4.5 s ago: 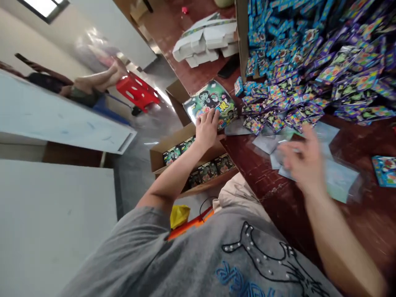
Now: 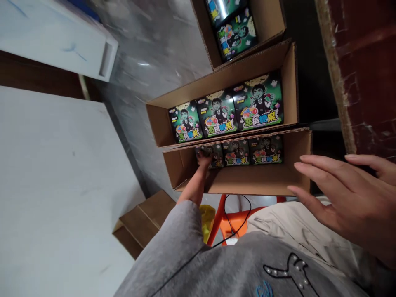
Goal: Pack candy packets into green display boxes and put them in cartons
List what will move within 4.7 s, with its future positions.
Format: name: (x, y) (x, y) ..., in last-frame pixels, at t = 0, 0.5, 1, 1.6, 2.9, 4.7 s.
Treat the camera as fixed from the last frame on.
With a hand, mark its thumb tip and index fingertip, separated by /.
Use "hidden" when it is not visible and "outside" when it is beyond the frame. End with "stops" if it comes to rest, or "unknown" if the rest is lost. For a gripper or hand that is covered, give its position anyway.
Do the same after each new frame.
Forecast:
right hand: (292, 187)/(295, 162) (290, 183)/(290, 164) (277, 177)/(283, 167) (272, 173)/(271, 164) (308, 207)/(302, 196) unknown

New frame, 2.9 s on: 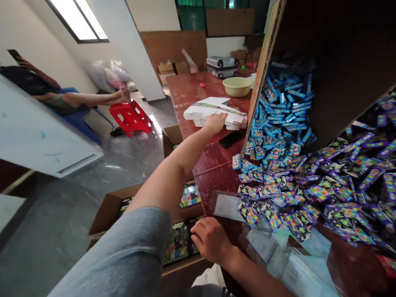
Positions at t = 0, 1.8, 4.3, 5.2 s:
folding display box with white inside: (215, 111) hidden hidden (201, 134)
left hand: (223, 121)/(226, 116) (192, 253)/(201, 220) (164, 232)/(145, 206) (201, 191)/(207, 184)
right hand: (191, 239)/(191, 235) outside (208, 255)/(210, 228) (279, 137)/(280, 108)

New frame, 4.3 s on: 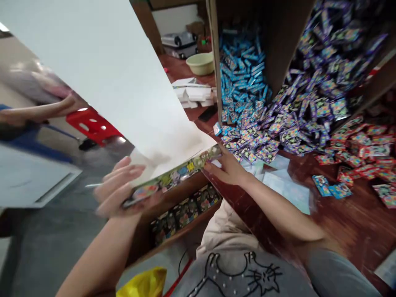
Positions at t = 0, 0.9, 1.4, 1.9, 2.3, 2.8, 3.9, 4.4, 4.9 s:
folding display box with white inside: (145, 132) (178, 104) (189, 107) (203, 112) (217, 116) (217, 116) (217, 116) hidden hidden
handful of blue candy packets: hidden hidden (247, 71) (244, 73) (246, 73) (339, 112) (339, 179) stops
left hand: (171, 172)/(151, 158) (193, 159)/(197, 152) unknown
right hand: (203, 168)/(202, 160) (245, 100)/(240, 73) (239, 95)/(238, 73) (237, 91)/(238, 73) (239, 87)/(240, 69) (325, 132)/(326, 116) (323, 249)/(327, 231) outside/(360, 280) (324, 296)/(343, 274)

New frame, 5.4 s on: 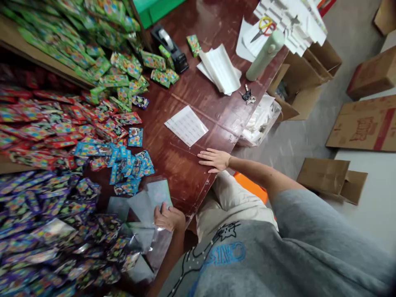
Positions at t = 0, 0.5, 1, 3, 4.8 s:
stack of printed plastic bags: hidden (286, 92) (286, 92) (257, 100) (258, 101)
right hand: (209, 174)/(199, 163) (202, 172)/(197, 162) (282, 129)/(279, 125) (275, 99)/(276, 97) (256, 87)/(257, 84)

